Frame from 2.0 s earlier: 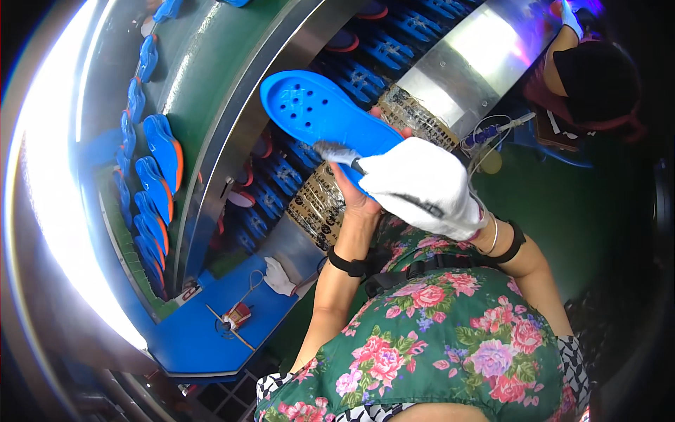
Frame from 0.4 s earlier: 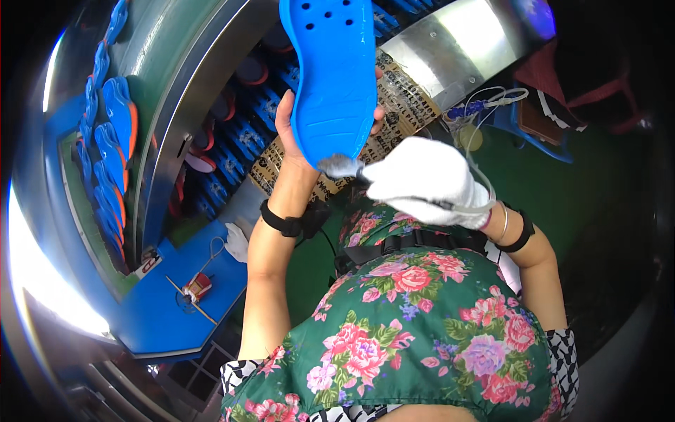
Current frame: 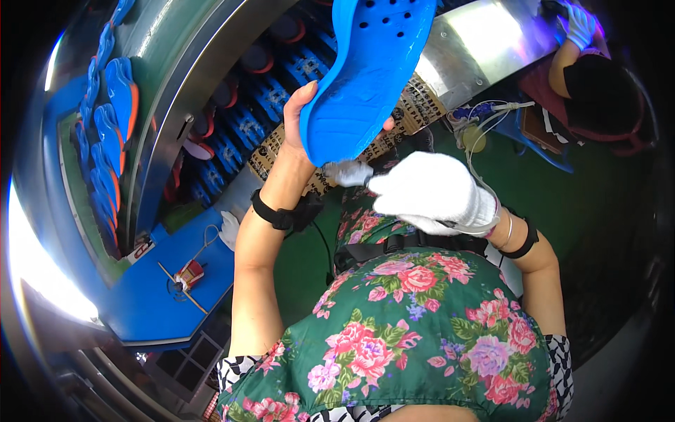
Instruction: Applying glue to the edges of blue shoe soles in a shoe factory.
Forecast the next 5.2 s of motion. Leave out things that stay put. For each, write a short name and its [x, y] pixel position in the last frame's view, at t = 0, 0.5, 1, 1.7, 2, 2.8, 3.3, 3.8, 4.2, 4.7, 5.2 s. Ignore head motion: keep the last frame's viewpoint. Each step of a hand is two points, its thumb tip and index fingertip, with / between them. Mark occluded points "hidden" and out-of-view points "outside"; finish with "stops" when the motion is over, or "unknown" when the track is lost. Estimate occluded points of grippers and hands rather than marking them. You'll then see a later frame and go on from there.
glue brush with black handle: [369, 180] [385, 88] [410, 70] [362, 120] [367, 123] [397, 102] [352, 93] [358, 41] [357, 56] [331, 132] [349, 127]
blue shoe sole with orange trim: [364, 74] [351, 85] [179, 82] hidden hidden hidden hidden hidden hidden hidden hidden
blue shoe sole with orange trim: [122, 97] [122, 97] [122, 97] [139, 87] [146, 82] [196, 11] [308, 89] [361, 114] [353, 111] [322, 103] [311, 97]
left hand: [303, 80]/[378, 69] [294, 93]/[369, 77] [138, 173]/[203, 49] [161, 55]/[104, 88] [151, 65]/[131, 72] [187, 59]/[182, 73] [308, 116]/[317, 84] [294, 114]/[343, 73] [289, 113]/[339, 76] [277, 126]/[316, 94] [248, 114]/[353, 92]
right hand: [392, 209]/[380, 204] [413, 105]/[409, 91] [440, 83]/[431, 65] [382, 120]/[372, 107] [388, 125]/[380, 114] [421, 103]/[411, 91] [401, 110]/[377, 86] [382, 123]/[372, 99] [394, 117]/[377, 81] [369, 159]/[355, 143] [378, 167]/[367, 155]

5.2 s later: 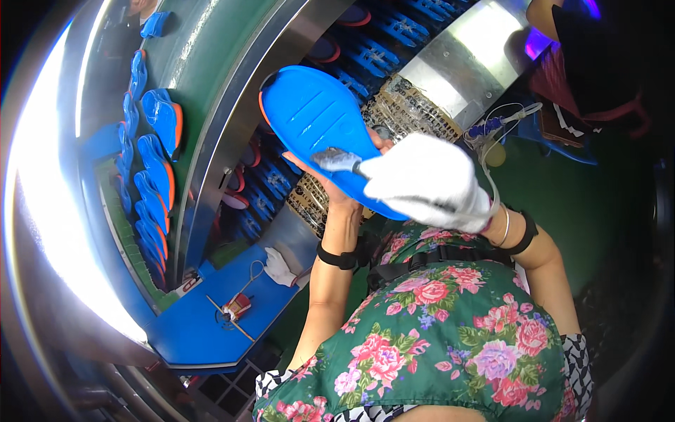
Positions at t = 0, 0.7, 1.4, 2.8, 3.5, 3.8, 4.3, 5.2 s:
glue brush with black handle: [359, 167] [371, 190] [383, 200] [404, 135] [374, 120] [360, 83] [356, 134] [377, 142]
blue shoe sole with orange trim: [329, 141] [316, 134] [325, 129] [386, 132] [363, 129] [373, 129] [367, 120] [329, 106]
left hand: [278, 162]/[364, 132] [273, 159]/[327, 108] [265, 147]/[334, 101] [375, 131]/[395, 124] [327, 153]/[377, 111] [355, 151]/[386, 121] [349, 149]/[394, 114] [294, 131]/[350, 80]
right hand: [388, 196]/[375, 188] [393, 216]/[388, 214] [404, 215]/[399, 210] [425, 142]/[418, 130] [405, 150]/[396, 138] [396, 135]/[375, 116] [391, 169]/[379, 153] [399, 169]/[393, 159]

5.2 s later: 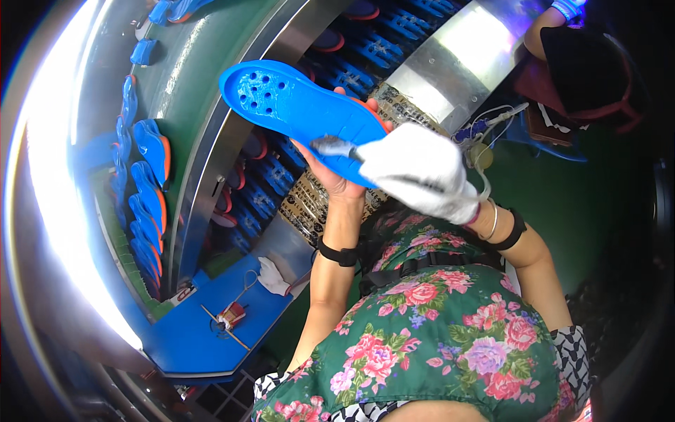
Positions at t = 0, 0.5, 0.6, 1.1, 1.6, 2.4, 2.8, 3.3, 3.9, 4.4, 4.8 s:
glue brush with black handle: [356, 153] [369, 198] [373, 172] [373, 211] [375, 217] [366, 198] [386, 135] [378, 166] [391, 152] [401, 142] [395, 142]
blue shoe sole with orange trim: [313, 118] [314, 122] [316, 121] [335, 117] [354, 121] [333, 129] [182, 172] hidden hidden [195, 32] [171, 8]
blue shoe sole with orange trim: [153, 151] [153, 151] [153, 151] [153, 151] [153, 151] [153, 151] [153, 151] [153, 151] [153, 151] [153, 151] [180, 45]
left hand: [280, 144]/[333, 92] [282, 143]/[342, 99] [280, 143]/[346, 98] [289, 141]/[369, 104] [306, 136]/[378, 114] [302, 145]/[357, 122] [158, 184]/[191, 107] [171, 151]/[181, 107] outside/[178, 22] [207, 39]/[189, 39] [177, 83]/[176, 81]
right hand: [379, 178]/[372, 169] [393, 203]/[387, 198] [394, 190]/[390, 185] [397, 223]/[392, 218] [398, 225]/[392, 219] [394, 197]/[379, 192] [409, 140]/[400, 124] [392, 167]/[385, 156] [405, 152]/[398, 142] [413, 142]/[407, 134] [407, 143]/[399, 135]

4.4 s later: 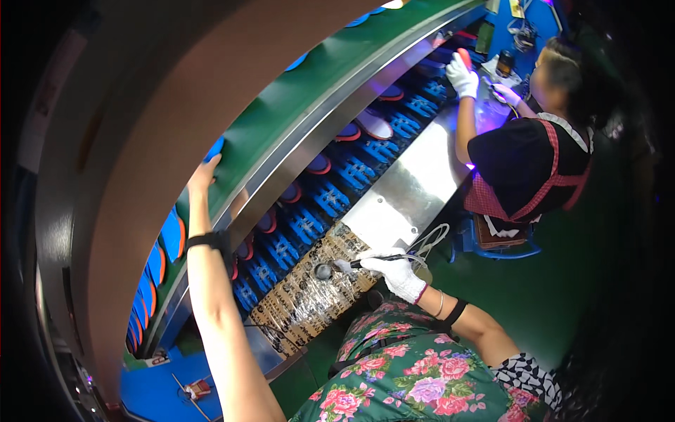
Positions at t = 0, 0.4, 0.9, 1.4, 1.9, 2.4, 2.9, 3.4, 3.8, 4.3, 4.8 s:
glue brush with black handle: [356, 264] [352, 264] [327, 277] [305, 276] [298, 276] [314, 252] [299, 293] [312, 280] [318, 293] [328, 314] [328, 311]
blue shoe sole with orange trim: [214, 150] [206, 129] [206, 129] [206, 129] [206, 129] [206, 129] [206, 129] [206, 129] [206, 129] hidden hidden
blue shoe sole with orange trim: [172, 234] [206, 163] [253, 262] [310, 285] [316, 272] [315, 266] [294, 266] [283, 262] [278, 262] [286, 263] [300, 267]
left hand: [219, 155]/[205, 148] [194, 189]/[193, 186] [253, 275]/[260, 259] [270, 282]/[302, 252] [278, 277]/[310, 248] [274, 263]/[311, 234] [259, 272]/[306, 246] [246, 275]/[303, 243] [243, 282]/[286, 238] [241, 273]/[290, 237] [251, 256]/[318, 241]
right hand: [365, 263]/[361, 257] [360, 264]/[355, 258] [341, 279]/[333, 268] [329, 293]/[317, 281] [323, 286]/[306, 274] [333, 274]/[324, 262] [323, 304]/[309, 300] [330, 295]/[324, 288] [336, 309]/[329, 307] [344, 317]/[342, 313] [349, 323]/[336, 319]

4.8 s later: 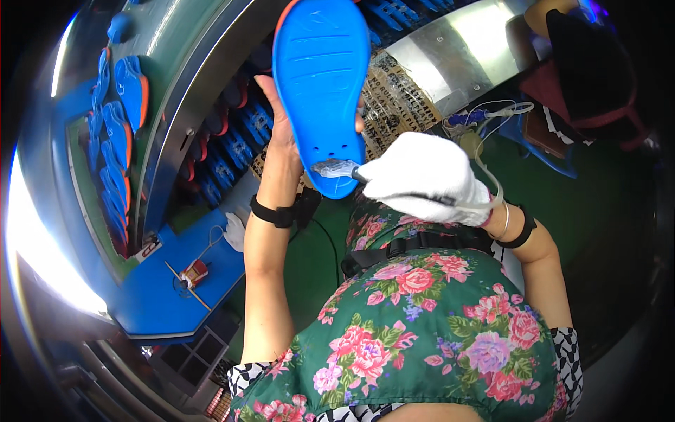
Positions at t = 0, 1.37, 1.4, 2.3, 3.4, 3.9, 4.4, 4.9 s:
glue brush with black handle: [359, 173] [369, 69] [365, 70] [340, 95] [372, 102] [373, 153] [372, 142] [384, 142]
blue shoe sole with orange trim: [322, 95] [345, 90] [344, 93] [337, 82] [305, 59] [319, 52] [347, 60] [352, 59]
left hand: [242, 85]/[351, 64] [291, 119]/[365, 72] [291, 123]/[370, 77] [308, 99]/[372, 68] [255, 79]/[338, 27] [257, 75]/[360, 34] [278, 65]/[381, 47] [291, 64]/[373, 51]
right hand: [387, 198]/[372, 190] [402, 86]/[392, 62] [399, 90]/[391, 66] [383, 130]/[366, 111] [398, 135]/[392, 117] [399, 167]/[394, 153] [401, 174]/[386, 162] [404, 159]/[402, 147]

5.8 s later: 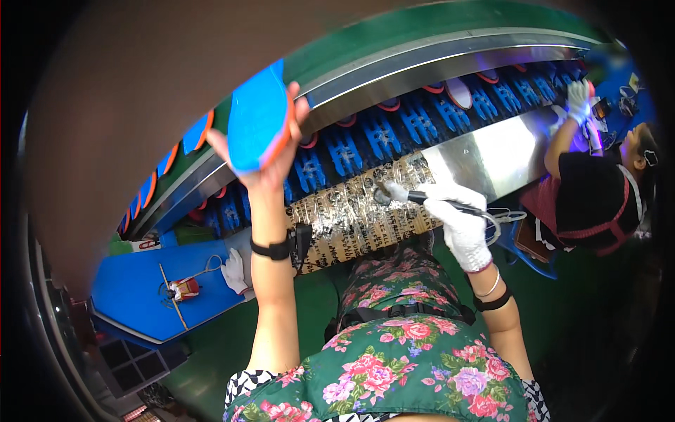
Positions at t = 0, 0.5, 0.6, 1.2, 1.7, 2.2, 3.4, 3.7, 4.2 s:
glue brush with black handle: [416, 196] [393, 221] [392, 221] [414, 212] [429, 205] [428, 187] [366, 177] [371, 175] [389, 182]
blue shoe sole with orange trim: [197, 133] hidden hidden hidden hidden [298, 107] [378, 197] [377, 189] [362, 192]
left hand: [202, 138]/[273, 83] [222, 123]/[254, 90] [218, 124]/[249, 91] [327, 19]/[296, 12] [303, 42]/[294, 39] [316, 161]/[275, 129] [336, 193]/[377, 173] [332, 185]/[375, 169] [326, 191]/[357, 173]
right hand: [431, 207]/[429, 189] [405, 227]/[402, 215] [404, 227]/[402, 217] [425, 216]/[423, 207] [438, 211]/[436, 202] [445, 198]/[436, 186] [396, 225]/[381, 197] [395, 217]/[383, 199] [406, 217]/[402, 193]

